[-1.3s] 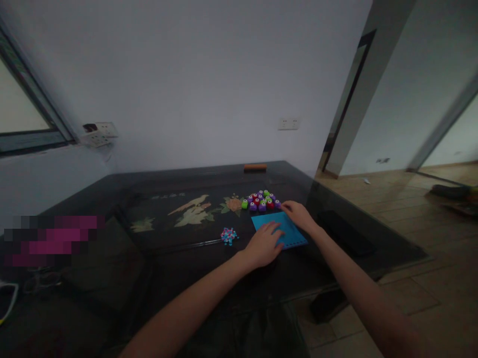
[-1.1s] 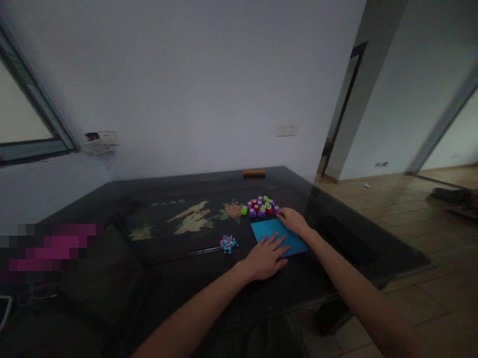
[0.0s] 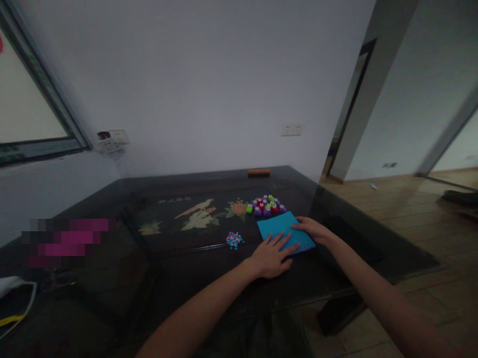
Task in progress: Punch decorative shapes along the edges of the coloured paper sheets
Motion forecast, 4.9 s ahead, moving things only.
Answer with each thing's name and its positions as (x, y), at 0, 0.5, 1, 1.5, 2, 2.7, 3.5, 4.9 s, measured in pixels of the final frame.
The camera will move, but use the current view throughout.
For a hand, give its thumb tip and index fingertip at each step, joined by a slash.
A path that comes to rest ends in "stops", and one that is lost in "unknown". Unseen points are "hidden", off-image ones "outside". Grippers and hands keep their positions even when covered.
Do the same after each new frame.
blue paper sheet with punched edge: (285, 234) (280, 235) (244, 255) (243, 257) (243, 257) (240, 259) (242, 265) (238, 257)
left hand: (294, 262)/(299, 245) (265, 227)/(255, 214) (227, 262)/(226, 256) (229, 264)/(221, 253) (231, 265)/(228, 260) (210, 259)/(188, 242) (225, 266)/(225, 265) (229, 260)/(224, 255)
right hand: (289, 225)/(288, 221) (294, 238)/(291, 228) (259, 259)/(257, 249) (257, 263)/(257, 251) (260, 265)/(261, 256) (261, 264)/(271, 285) (259, 263)/(255, 257) (256, 267)/(255, 267)

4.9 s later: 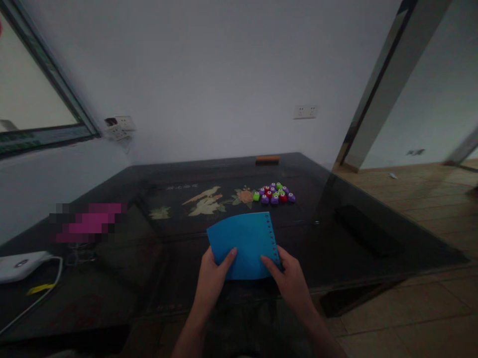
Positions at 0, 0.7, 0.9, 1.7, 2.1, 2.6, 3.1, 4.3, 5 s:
blue paper sheet with punched edge: (244, 246) (199, 230) (201, 230) (203, 233) stops
left hand: (235, 247)/(230, 243) (194, 227)/(187, 217) (195, 229)/(188, 218) unknown
right hand: (262, 255)/(261, 255) (269, 247)/(263, 250) (256, 250)/(251, 252) (223, 254)/(218, 242) (227, 256)/(218, 245) (226, 254)/(217, 246) (226, 256)/(218, 246) (259, 211)/(255, 198) (280, 208)/(273, 184)

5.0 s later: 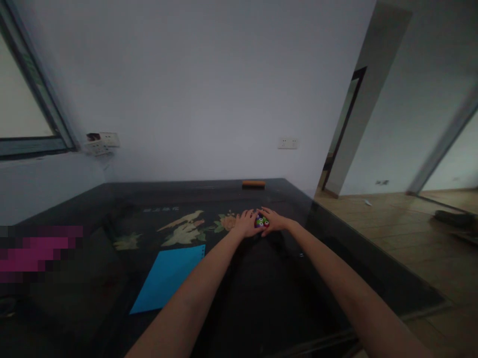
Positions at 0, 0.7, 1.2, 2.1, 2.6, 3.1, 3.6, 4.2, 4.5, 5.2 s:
bunch of colourful craft punches: (261, 221) (248, 221) (219, 220) (192, 228) (194, 228) (189, 230) (191, 229) (186, 233) stops
left hand: (264, 229)/(258, 212) (247, 224)/(247, 216) (219, 226)/(221, 216) (192, 233)/(195, 220) (197, 229)/(200, 219) (174, 220)/(180, 220) (177, 228)/(181, 222) (173, 227)/(178, 224) outside outside
right hand: (264, 238)/(258, 211) (245, 230)/(245, 211) (218, 232)/(220, 212) (191, 247)/(192, 218) (196, 242)/(198, 219) (204, 237)/(205, 217) (204, 237)/(204, 220) (223, 229)/(224, 225) (228, 299)/(238, 301) (231, 338)/(238, 340)

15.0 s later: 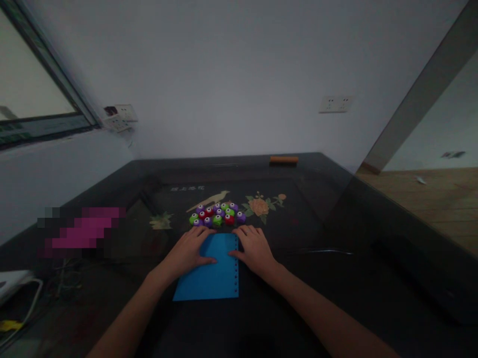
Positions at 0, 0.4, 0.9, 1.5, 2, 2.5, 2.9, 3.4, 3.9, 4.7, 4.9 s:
blue paper sheet with punched edge: (210, 265) (210, 265) (211, 267) (215, 245) (243, 230) (234, 227) (235, 228) (236, 229) (238, 230) (251, 237) (259, 243)
left hand: (214, 261)/(217, 233) (213, 261)/(216, 234) (208, 252)/(212, 238) (202, 225)/(203, 221) (234, 229)/(231, 233) (226, 229)/(222, 236) (226, 230)/(223, 236) (231, 238)/(226, 232) (234, 242)/(226, 224) (246, 254)/(243, 237) (254, 263)/(247, 239)
right hand: (231, 253)/(232, 233) (230, 253)/(232, 232) (231, 253)/(235, 240) (238, 233)/(241, 236) (280, 217)/(272, 231) (267, 232)/(265, 242) (266, 237)/(266, 241) (270, 232)/(270, 237) (271, 232)/(271, 238) (272, 220)/(273, 225) (249, 202)/(248, 205)

